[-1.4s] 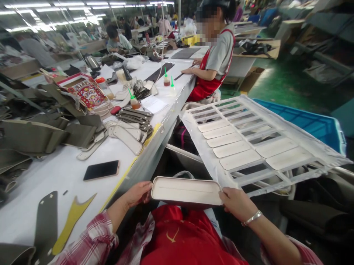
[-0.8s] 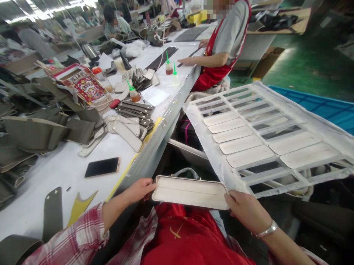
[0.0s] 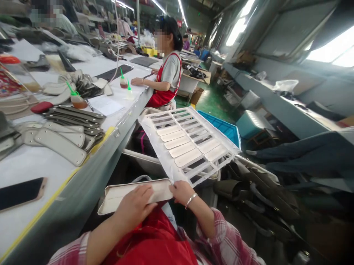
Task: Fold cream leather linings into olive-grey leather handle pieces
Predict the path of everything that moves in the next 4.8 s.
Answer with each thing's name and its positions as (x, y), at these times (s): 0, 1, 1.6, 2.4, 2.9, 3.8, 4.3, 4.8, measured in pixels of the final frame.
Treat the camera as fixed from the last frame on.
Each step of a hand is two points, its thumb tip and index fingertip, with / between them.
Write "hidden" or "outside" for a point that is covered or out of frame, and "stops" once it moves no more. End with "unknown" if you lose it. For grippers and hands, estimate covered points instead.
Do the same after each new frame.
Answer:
olive-grey leather piece with cream lining: (136, 197) (133, 195) (133, 195) (134, 197) (137, 193) (139, 204) (140, 200) (140, 199)
left hand: (150, 202)/(151, 194) (158, 198)/(165, 196) (157, 198)/(164, 195) (159, 199)/(166, 193) (139, 200)/(144, 183) (100, 203)/(104, 201) (110, 195)/(116, 191) (112, 192)/(117, 182)
right hand: (171, 186)/(173, 196) (173, 188)/(173, 194) (171, 185)/(172, 191) (169, 184)/(172, 187) (166, 185)/(170, 192) (164, 193)/(161, 201) (174, 193)/(172, 194) (171, 197)/(170, 186)

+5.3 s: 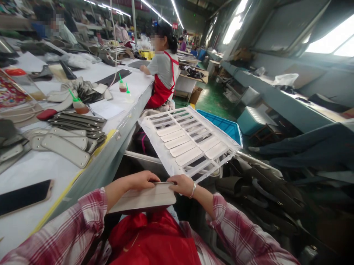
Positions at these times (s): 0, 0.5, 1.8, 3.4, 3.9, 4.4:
left hand: (152, 187)/(162, 185) (156, 188)/(162, 189) (153, 190)/(159, 185) (122, 192)/(136, 184) (120, 193)/(133, 186) (111, 192)/(122, 185)
right hand: (170, 187)/(166, 185) (169, 186)/(165, 187) (162, 187)/(160, 185) (139, 186)/(137, 189) (131, 187)/(129, 190) (118, 189)/(121, 192)

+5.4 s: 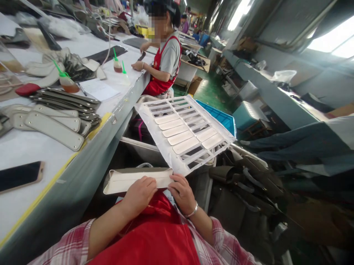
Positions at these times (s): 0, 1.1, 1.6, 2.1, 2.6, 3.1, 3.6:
olive-grey leather piece with cream lining: (139, 181) (143, 180) (141, 178) (142, 176) (140, 175) (139, 173) (139, 172)
left hand: (157, 189)/(157, 190) (157, 184)/(156, 185) (156, 181)/(156, 183) (151, 183)/(151, 180) (146, 180)/(144, 183) (146, 177)/(144, 181) (130, 177)/(129, 182)
right hand: (171, 188)/(169, 188) (167, 184)/(171, 198) (164, 183)/(160, 190) (160, 178)/(157, 187) (156, 181)/(151, 187) (146, 176)/(146, 186) (144, 177)/(140, 185)

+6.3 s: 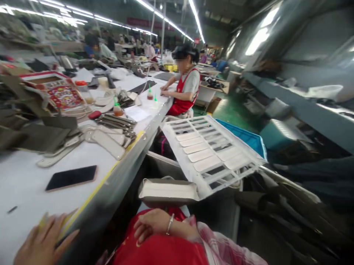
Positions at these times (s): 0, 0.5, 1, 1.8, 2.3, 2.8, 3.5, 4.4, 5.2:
yellow forked template: hidden hidden (207, 199) (206, 191) (204, 187) (204, 187) (204, 188) (204, 189) (201, 185)

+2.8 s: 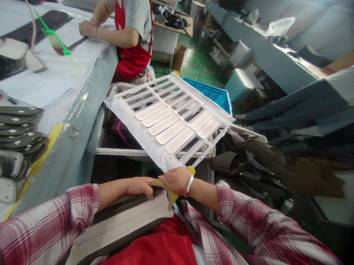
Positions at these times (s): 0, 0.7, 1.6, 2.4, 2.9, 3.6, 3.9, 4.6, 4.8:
yellow forked template: (174, 186) (174, 187) (174, 189) (169, 187) (171, 181) (190, 191) (192, 202) (198, 230) (193, 222)
left hand: (151, 200)/(165, 191) (160, 174)/(160, 193) (159, 189)/(164, 197) (152, 189)/(153, 191) (158, 190)/(154, 196) (161, 216)/(157, 186) (168, 218)/(162, 186) (169, 212)/(165, 189) (169, 212)/(167, 188)
right hand: (159, 178)/(167, 181) (160, 178)/(167, 181) (155, 185)/(162, 186) (148, 181)/(156, 179) (152, 185)/(159, 182) (177, 186)/(175, 183) unknown

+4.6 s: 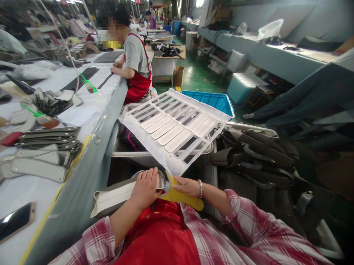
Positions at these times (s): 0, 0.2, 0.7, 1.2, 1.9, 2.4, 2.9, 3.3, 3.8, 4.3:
olive-grey leather piece with cream lining: (128, 194) (128, 194) (125, 193) (122, 192) (120, 191) (123, 195) stops
yellow forked template: (181, 195) (178, 190) (175, 187) (169, 188) (163, 189) (181, 181) (154, 151) (140, 156) (162, 150) hidden
left hand: (161, 186)/(157, 168) (161, 187)/(158, 167) (155, 186)/(159, 166) (150, 183)/(158, 169) (152, 188)/(153, 166) (150, 200)/(144, 174) (155, 196)/(152, 174) (156, 192)/(154, 172) (157, 194)/(155, 172) (155, 191)/(155, 171)
right hand: (172, 188)/(173, 187) (168, 192)/(169, 186) (163, 189)/(165, 186) (160, 188)/(162, 184) (151, 182)/(158, 181) (174, 177)/(177, 176) (144, 150)/(148, 151) (136, 160)/(138, 162) (154, 149)/(154, 154) unknown

